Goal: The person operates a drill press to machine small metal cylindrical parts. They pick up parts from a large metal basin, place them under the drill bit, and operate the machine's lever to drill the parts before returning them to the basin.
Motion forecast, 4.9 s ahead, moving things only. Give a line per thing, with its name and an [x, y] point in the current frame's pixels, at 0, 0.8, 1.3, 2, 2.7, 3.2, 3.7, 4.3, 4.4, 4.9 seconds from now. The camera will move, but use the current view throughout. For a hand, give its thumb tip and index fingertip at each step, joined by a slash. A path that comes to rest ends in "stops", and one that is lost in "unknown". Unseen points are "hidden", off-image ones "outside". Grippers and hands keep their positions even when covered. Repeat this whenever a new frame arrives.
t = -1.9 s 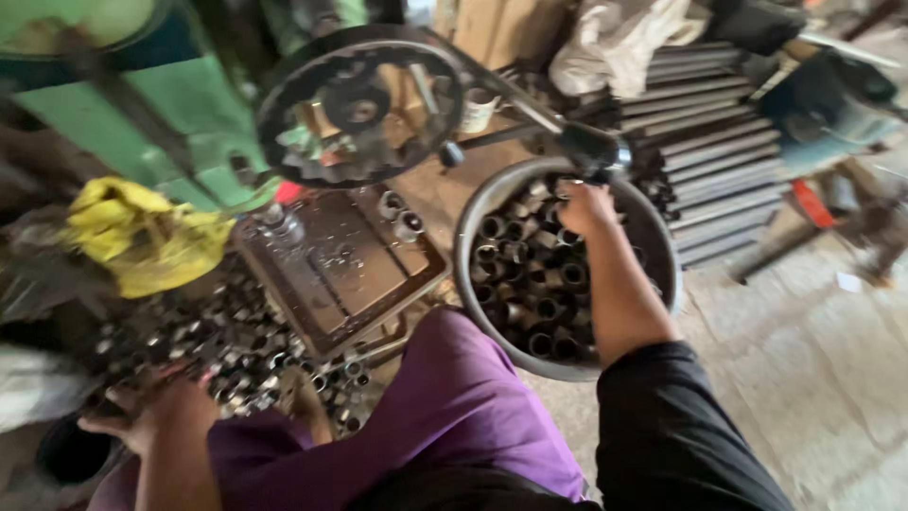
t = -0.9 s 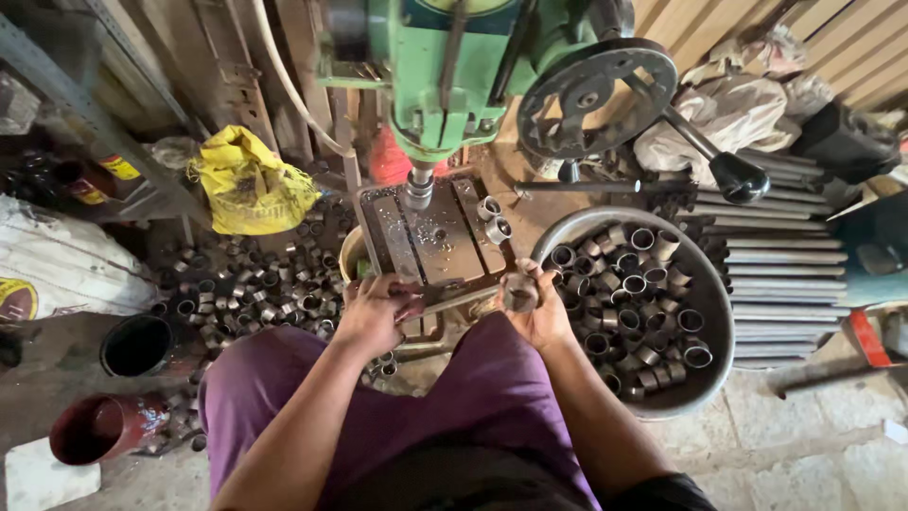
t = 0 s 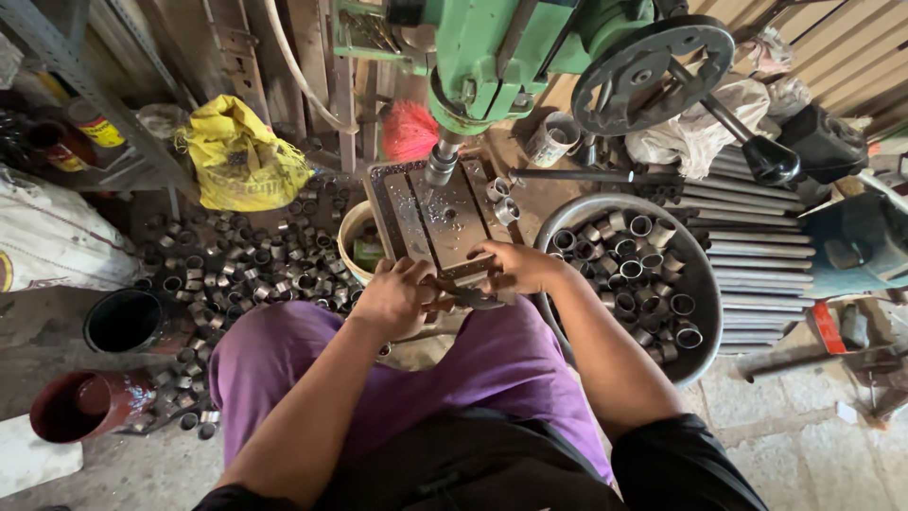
red-handled pliers: [457, 295] [398, 244] [401, 235] [403, 236] [399, 238] [397, 241] [397, 240] [395, 235] [397, 240] [397, 243]
drill press feed wheel with lever handles: [643, 77] [643, 77] [642, 98] [634, 99] [640, 97] [647, 93] [659, 97] [645, 104] [648, 112] [631, 114]
short metal sleeve: [492, 288] [422, 223] [423, 214] [422, 215] [420, 216] [416, 219] [415, 219] [414, 214] [417, 220] [416, 222]
left hand: [442, 312]/[438, 298] [391, 253]/[381, 245] [393, 245]/[380, 232] [388, 250]/[379, 233] [392, 247]/[380, 235] [388, 251]/[373, 241] [385, 255]/[372, 244] [386, 250]/[373, 239] [387, 252]/[374, 240] [380, 257]/[372, 242]
right hand: [483, 294]/[472, 256] [599, 227]/[619, 186] [666, 175]/[670, 139] [627, 164]/[627, 191] [622, 163]/[620, 187] [617, 160]/[615, 184] [617, 165]/[613, 185] [621, 128]/[604, 136] [631, 96]/[616, 100] [679, 10]/outside

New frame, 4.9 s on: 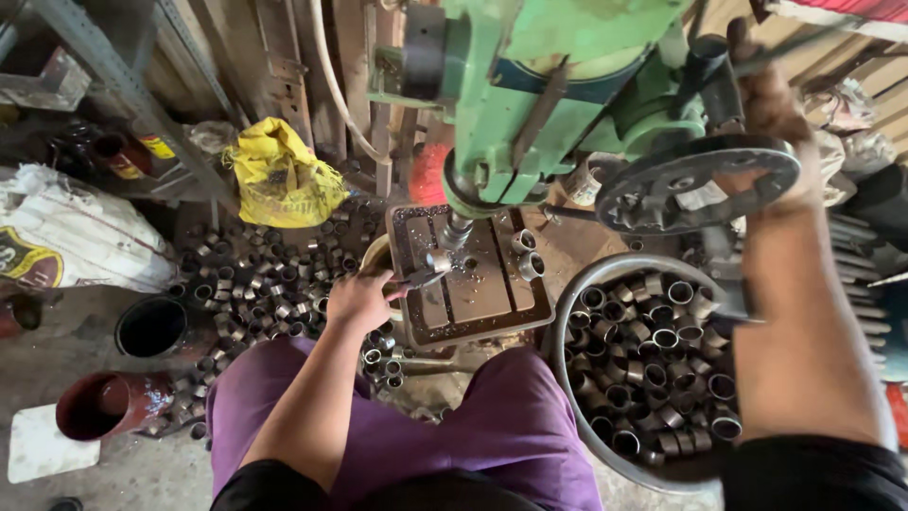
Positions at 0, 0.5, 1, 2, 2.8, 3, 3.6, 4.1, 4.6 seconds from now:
red-handled pliers: [416, 281] [418, 275] [417, 272] [416, 271] [336, 287] [317, 298] [412, 302] [469, 335] [475, 328]
drill press feed wheel with lever handles: [682, 183] [674, 167] [677, 166] [704, 175] [708, 167] stops
short metal sleeve: hidden hidden hidden hidden hidden [609, 297] [600, 296] [539, 320] [510, 310]
left hand: [398, 294]/[391, 277] [405, 288]/[395, 275] [406, 286]/[394, 277] [399, 282]/[394, 268] [321, 314]/[321, 292] [320, 312]/[292, 287] [380, 332]/[390, 318] [458, 342]/[454, 334] [450, 345]/[453, 341]
right hand: [752, 87]/[733, 48] [674, 229]/[681, 227] [679, 225]/[681, 219] [832, 276]/outside [616, 305]/[623, 296] [603, 300]/[609, 289] [600, 299]/[596, 289] [552, 331]/[534, 315] [545, 316]/[517, 302]

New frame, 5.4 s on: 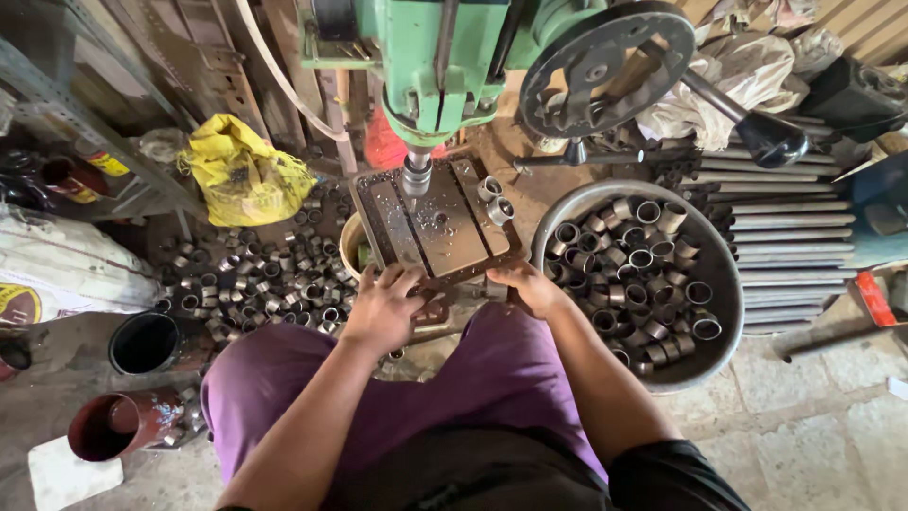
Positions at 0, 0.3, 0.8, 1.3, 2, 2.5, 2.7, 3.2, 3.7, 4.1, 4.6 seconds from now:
red-handled pliers: [447, 294] [446, 293] [443, 291] [398, 261] [390, 247] [391, 246] [392, 245] [393, 244] [388, 245] [389, 252] [389, 252]
drill press feed wheel with lever handles: [596, 72] [596, 72] [596, 72] [596, 72] [625, 93] [611, 91] [612, 91] [606, 91] [613, 91] [627, 93] [642, 89]
short metal sleeve: [495, 287] [494, 284] [486, 279] [421, 240] [409, 224] [410, 224] [410, 222] [410, 221] [405, 222] [408, 229] [407, 231]
left hand: [419, 311]/[421, 305] [414, 309]/[421, 305] [407, 308]/[416, 302] [388, 269]/[375, 262] [382, 257]/[367, 247] [380, 258]/[366, 247] [381, 256]/[367, 246] [381, 257]/[367, 248] [377, 257]/[366, 245] [377, 264]/[367, 250] [377, 264]/[364, 255]
right hand: [491, 270]/[484, 273] [489, 267]/[500, 227] [482, 258]/[492, 263] [603, 213]/[599, 209] [612, 153]/[610, 164] [636, 152]/[632, 161] [603, 151]/[603, 165] [605, 147]/[604, 156] [597, 147]/[602, 160] [595, 153]/[597, 164] [608, 142]/[594, 165]

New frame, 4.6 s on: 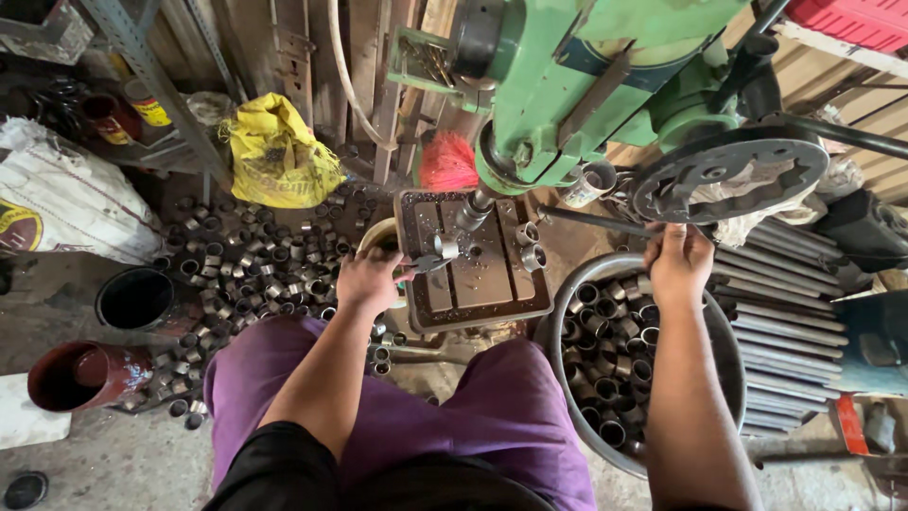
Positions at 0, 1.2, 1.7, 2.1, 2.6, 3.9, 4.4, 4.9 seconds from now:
red-handled pliers: [424, 264] [423, 263] [425, 265] [425, 263] [426, 259] [361, 261] [348, 273] [432, 313]
drill press feed wheel with lever handles: [714, 173] [712, 186] [708, 181] [701, 175] [698, 168] [732, 169] stops
short metal sleeve: [447, 247] [448, 245] [450, 247] [449, 246] [450, 244] [388, 242] hidden hidden
short metal sleeve: hidden hidden hidden hidden hidden hidden [702, 316] [629, 306]
left hand: [411, 273]/[399, 260] [407, 272]/[396, 256] [408, 274]/[399, 259] [411, 273]/[399, 259] [411, 272]/[399, 257] [345, 306]/[337, 272] [346, 292]/[325, 273] [408, 331]/[425, 323]
right hand: [676, 215]/[653, 233] [751, 90]/[716, 81] [686, 248]/[684, 237] [690, 239]/[688, 233] [670, 227]/[669, 236] [740, 336]/[735, 330] [721, 299]/[710, 296] [632, 318]/[638, 327]

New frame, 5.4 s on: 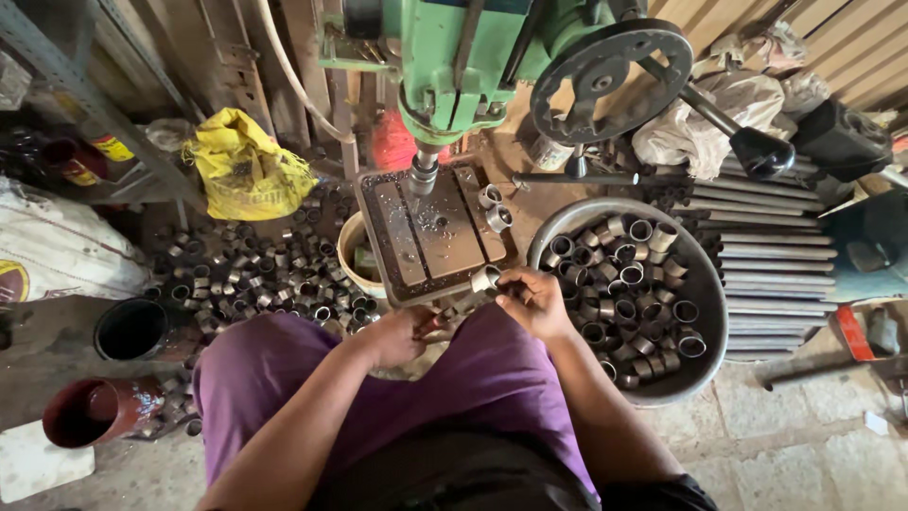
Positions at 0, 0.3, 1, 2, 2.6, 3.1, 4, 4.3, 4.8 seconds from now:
red-handled pliers: [444, 318] [448, 317] [391, 249] [393, 237] [395, 240] stops
drill press feed wheel with lever handles: [602, 82] [602, 82] [602, 82] [605, 90] [604, 95] [602, 97] [614, 103] [622, 99] [622, 106]
short metal sleeve: [485, 280] [486, 289] [411, 230] [414, 218] [414, 220] stops
left hand: [420, 345]/[439, 326] [418, 345]/[430, 337] [376, 263]/[363, 251] [379, 250]/[370, 241] [385, 250]/[371, 239] [383, 250]/[370, 241] [377, 257]/[364, 249] stops
right hand: [502, 298]/[503, 283] [503, 302]/[506, 295] [733, 178]/[736, 159] [645, 169]/[643, 163] [626, 171]/[624, 176] [627, 168]/[621, 170] [603, 170]/[609, 182] [602, 165]/[606, 173] [597, 167]/[598, 179]

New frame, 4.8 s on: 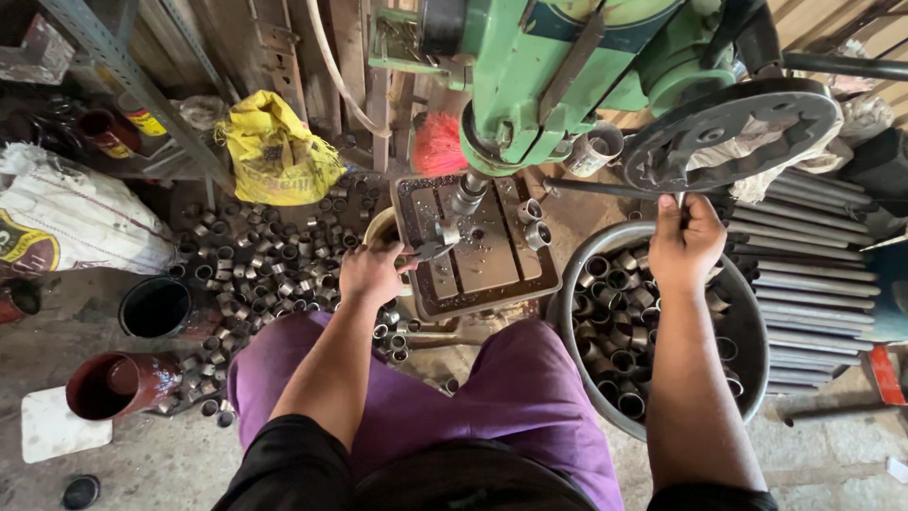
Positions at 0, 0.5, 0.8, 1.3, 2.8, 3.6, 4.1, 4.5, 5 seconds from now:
red-handled pliers: [426, 253] [426, 253] [425, 255] [428, 252] [429, 253] [380, 256] [321, 279] [401, 256] [489, 318]
drill press feed wheel with lever handles: [711, 136] [710, 137] [708, 143] [710, 147] [718, 138] [751, 120] stops
short metal sleeve: [448, 233] [449, 234] [448, 234] [451, 233] [451, 234] [406, 231] hidden hidden hidden
short metal sleeve: hidden hidden hidden hidden hidden hidden [678, 240] [652, 257] [548, 316]
left hand: [414, 264]/[401, 254] [412, 267]/[398, 260] [411, 275]/[404, 255] [413, 263]/[401, 252] [413, 264]/[402, 252] [352, 279]/[365, 262] [326, 284]/[303, 269] [371, 295]/[375, 279] [439, 350]/[460, 327]
right hand: [666, 196]/[664, 209] [672, 194]/[659, 204] [687, 164]/[655, 168] [860, 14]/[812, 9] [806, 268]/[806, 220] [722, 255]/[724, 242] [660, 239]/[667, 234] [635, 265]/[652, 255] [561, 304]/[544, 300]

